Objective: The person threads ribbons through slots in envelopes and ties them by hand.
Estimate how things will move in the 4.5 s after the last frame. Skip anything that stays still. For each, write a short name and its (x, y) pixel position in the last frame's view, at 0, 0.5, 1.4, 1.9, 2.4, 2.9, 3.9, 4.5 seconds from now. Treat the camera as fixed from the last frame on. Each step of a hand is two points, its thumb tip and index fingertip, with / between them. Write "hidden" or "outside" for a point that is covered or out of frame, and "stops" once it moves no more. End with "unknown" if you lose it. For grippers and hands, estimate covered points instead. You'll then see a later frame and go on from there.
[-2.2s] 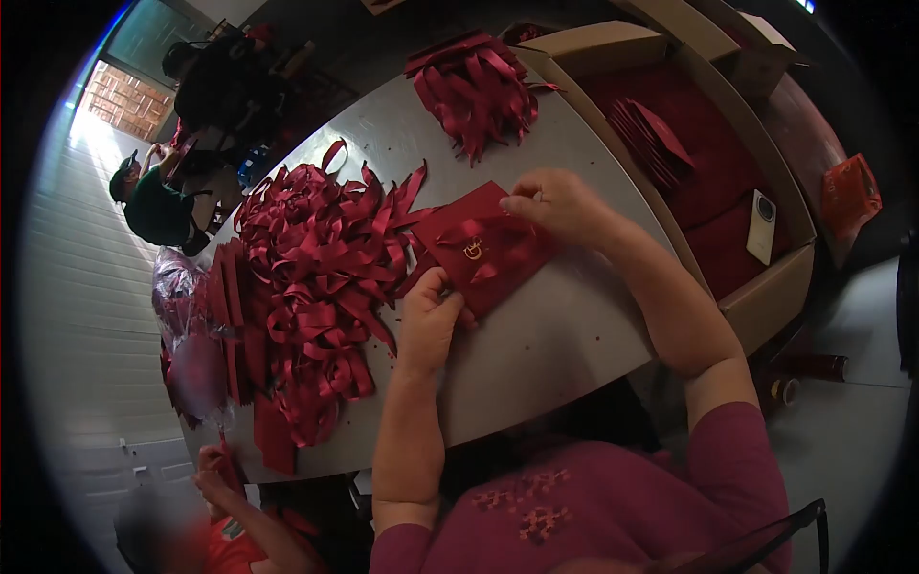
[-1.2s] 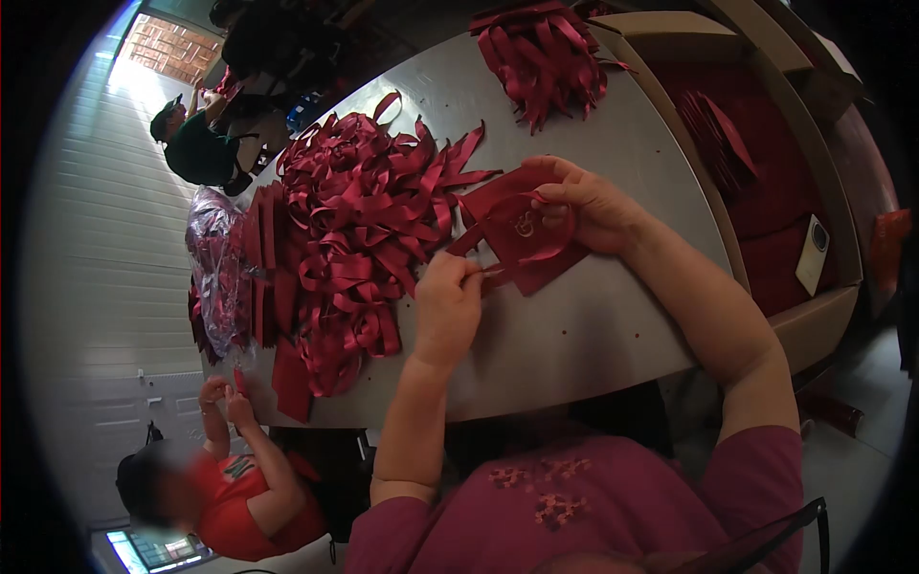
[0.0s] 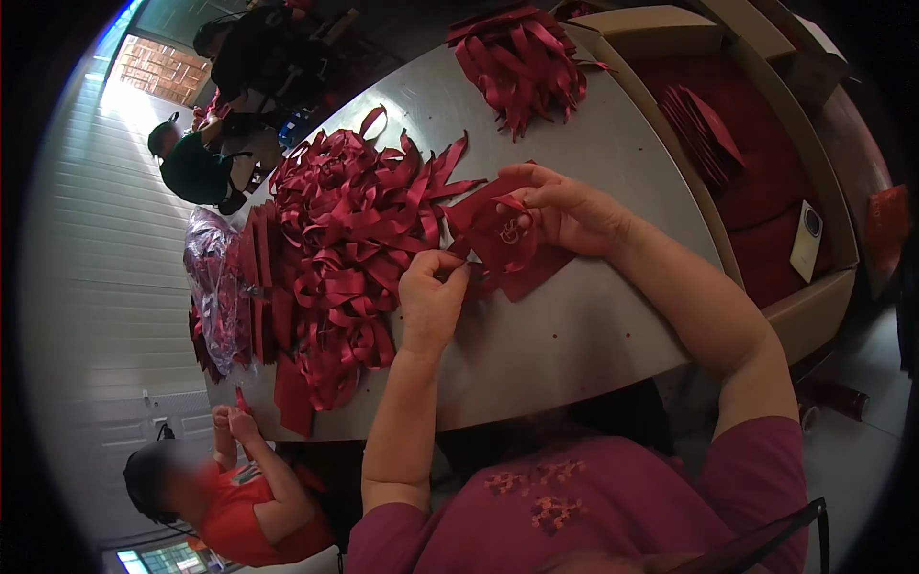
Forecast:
red paper envelope bag with ribbon handles: (508, 234) (511, 234) (507, 256) (512, 257) (480, 272) (467, 280) (528, 262) (459, 188)
left hand: (466, 269)/(461, 268) (467, 266)/(464, 266) (446, 336)/(444, 329) (425, 345)/(423, 338) (408, 377)/(388, 374) (335, 434)/(339, 431) (526, 323)/(521, 284) (390, 238)/(413, 213)
right hand: (527, 197)/(505, 174) (529, 204)/(505, 180) (519, 187)/(491, 200) (519, 193)/(495, 204) (516, 193)/(492, 205) (511, 194)/(488, 207) (520, 189)/(500, 205) (530, 184)/(496, 193)

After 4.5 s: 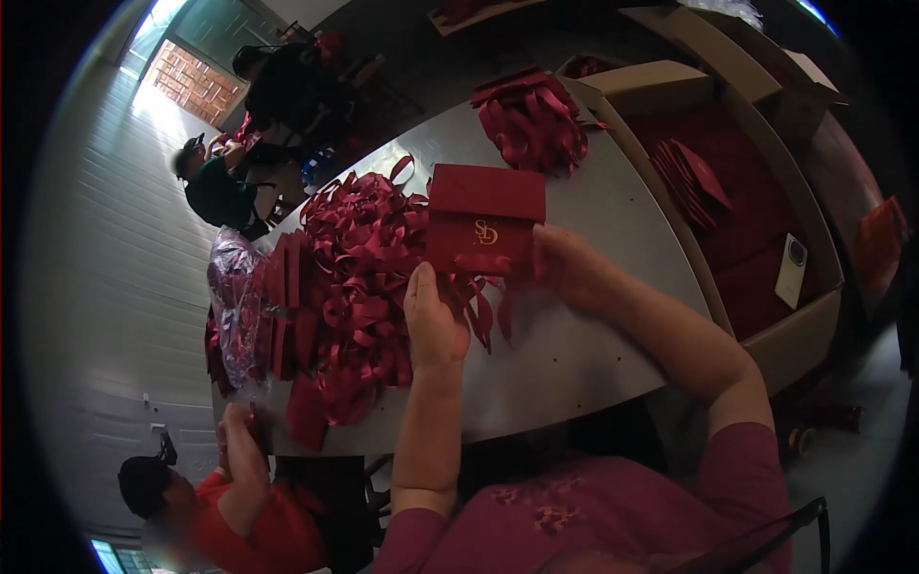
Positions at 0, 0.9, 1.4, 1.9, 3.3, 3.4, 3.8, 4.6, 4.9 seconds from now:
red paper envelope bag with ribbon handles: (485, 224) (478, 195) (448, 142) (454, 142) (453, 131) stops
left hand: (422, 266)/(441, 248) (457, 292)/(456, 290) (357, 286)/(363, 301) (338, 295)/(346, 313) (355, 286)/(362, 292) (353, 288)/(362, 296) (383, 277)/(392, 284) (414, 278)/(420, 284) (496, 307)/(486, 270)
right hand: (537, 227)/(510, 234) (498, 196)/(501, 159) (450, 169)/(463, 143) (440, 178)/(449, 164) (442, 159)/(441, 145) (447, 174)/(440, 167) (457, 274)/(450, 266) (515, 271)/(515, 265) (611, 253)/(606, 241)

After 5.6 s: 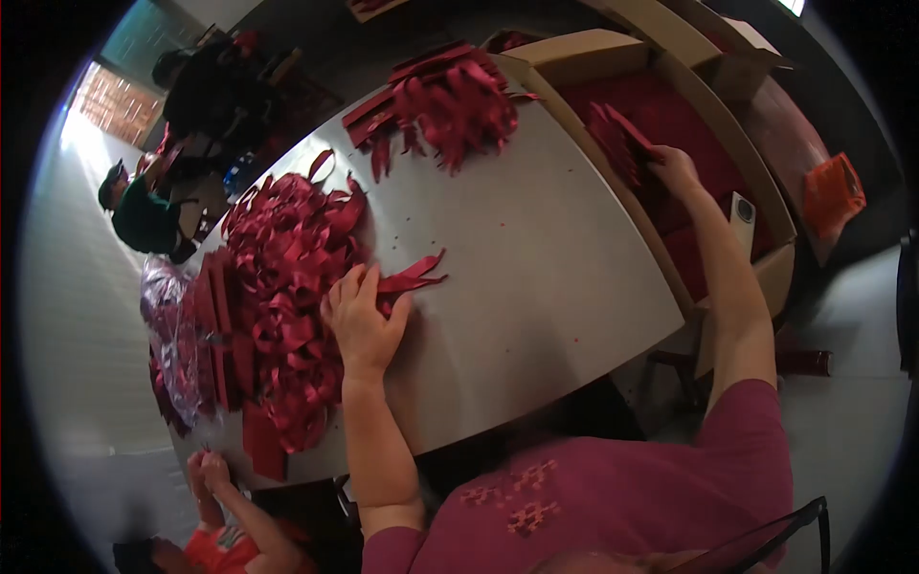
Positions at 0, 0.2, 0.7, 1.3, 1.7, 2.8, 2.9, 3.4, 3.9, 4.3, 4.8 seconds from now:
red paper envelope bag with gold logo: (635, 133) (631, 137) (469, 250) (468, 250) (460, 251) (499, 257) stops
red satin ribbon: (412, 284) (412, 284) (412, 284) (412, 284) (412, 284) (431, 261) (443, 237) (418, 287) (457, 305) (471, 265) (457, 272)
left hand: (401, 298)/(373, 269) (391, 291)/(367, 267) (385, 290)/(380, 277) (394, 292)/(393, 285) (346, 288)/(350, 279) (330, 293)/(332, 274) (336, 293)/(338, 274) (341, 290)/(354, 276) (421, 324)/(445, 296) (429, 315)/(436, 314) (422, 299)/(413, 280)
right hand: (648, 162)/(648, 151) (668, 130)/(676, 119) (520, 275)/(485, 271) (501, 263)/(494, 252) (457, 256)/(448, 261) (456, 261)/(448, 252) (454, 254)/(459, 248) (423, 292)/(420, 280) (463, 285)/(453, 285) (514, 209)/(511, 207) (452, 245)/(427, 226)

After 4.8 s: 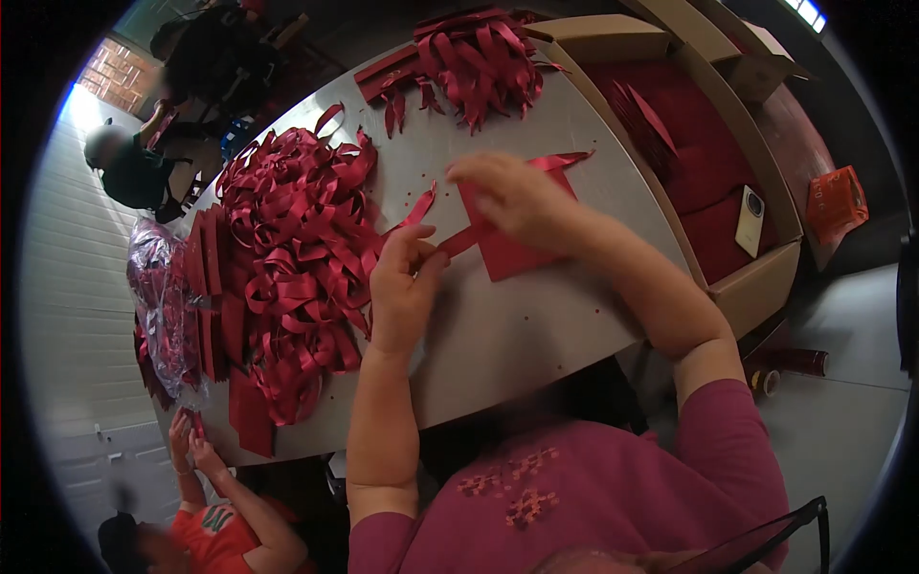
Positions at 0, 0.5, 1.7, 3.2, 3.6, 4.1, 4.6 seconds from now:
red paper envelope bag with gold logo: (517, 230) (517, 230) (548, 236) (529, 257) (526, 261) (517, 257) (444, 248)
red satin ribbon: (477, 232) (542, 181) (569, 125) (555, 132) (554, 133) (584, 135) (576, 165)
left hand: (440, 256)/(432, 236) (441, 228)/(438, 225) (514, 196)/(499, 170) (471, 233)/(467, 229) (476, 231)/(470, 224) (469, 243)/(466, 220) (420, 240)/(436, 213)
right hand: (479, 199)/(455, 177) (537, 117)/(537, 111) (523, 142)/(519, 132) (515, 175)/(505, 163) (505, 184)/(496, 172) (578, 77)/(565, 68) (549, 65)/(533, 57)

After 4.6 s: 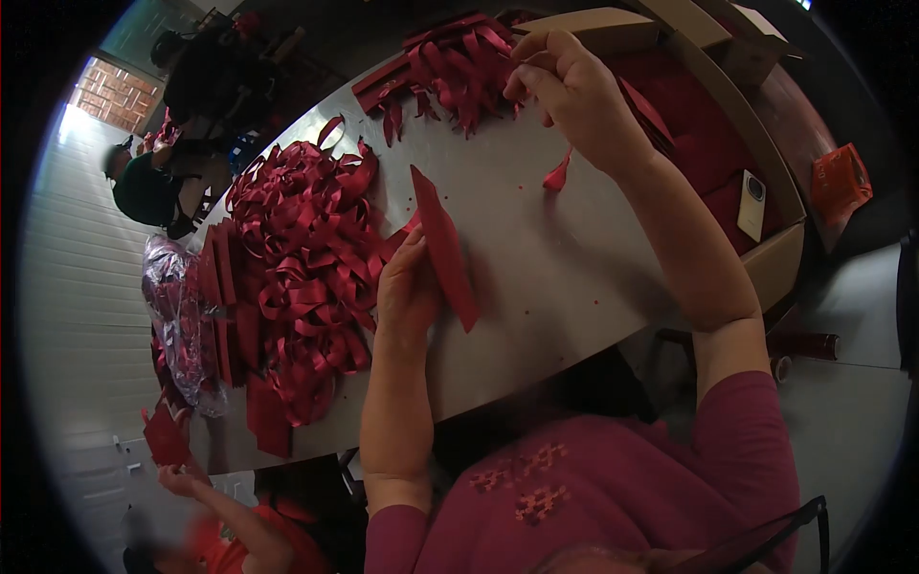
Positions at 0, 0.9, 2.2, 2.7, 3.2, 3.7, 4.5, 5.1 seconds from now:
red paper envelope bag with gold logo: (444, 248) (489, 257) (486, 256) (484, 254) (481, 257) (483, 262) (482, 263) (495, 268)
red satin ribbon: (560, 161) (556, 174) (566, 200) (563, 202) (558, 203) (548, 197) (551, 197) (561, 201)
left hand: (419, 242)/(433, 216) (446, 242)/(428, 226) (439, 244)/(435, 231) (439, 244)/(439, 228) (437, 244)/(438, 231) (442, 245)/(445, 234) (428, 241)/(432, 223) (442, 254)/(447, 242)
right hand: (521, 68)/(507, 61) (474, 201)/(469, 191) (471, 234)/(469, 228) (466, 233)/(465, 228) (461, 231)/(467, 227) (458, 233)/(463, 235) (450, 233)/(446, 234) (457, 241)/(458, 238)

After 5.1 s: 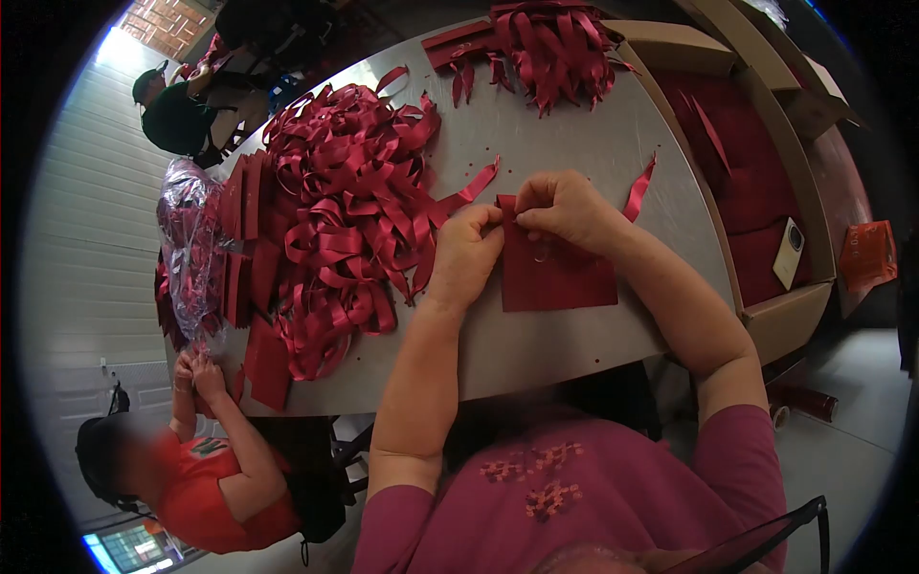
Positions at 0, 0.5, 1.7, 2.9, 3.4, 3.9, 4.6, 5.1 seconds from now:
red paper envelope bag with gold logo: (556, 255) (561, 264) (554, 246) (555, 211) stops
red satin ribbon: (633, 204) (528, 227) (578, 195) (531, 188) (535, 187) stops
left hand: (500, 228)/(506, 217) (463, 225)/(463, 222) (459, 224)/(456, 221) (501, 228)/(494, 222) (508, 231)/(496, 222) (514, 238)/(502, 223) (512, 227)/(501, 218) (514, 225)/(507, 218)
right hand: (521, 219)/(522, 216) (535, 243)/(535, 223) (616, 169)/(607, 163) (537, 231)/(534, 230) (543, 237)/(541, 235) (546, 236)/(548, 237) (537, 226)/(541, 221) (536, 230)/(541, 225)

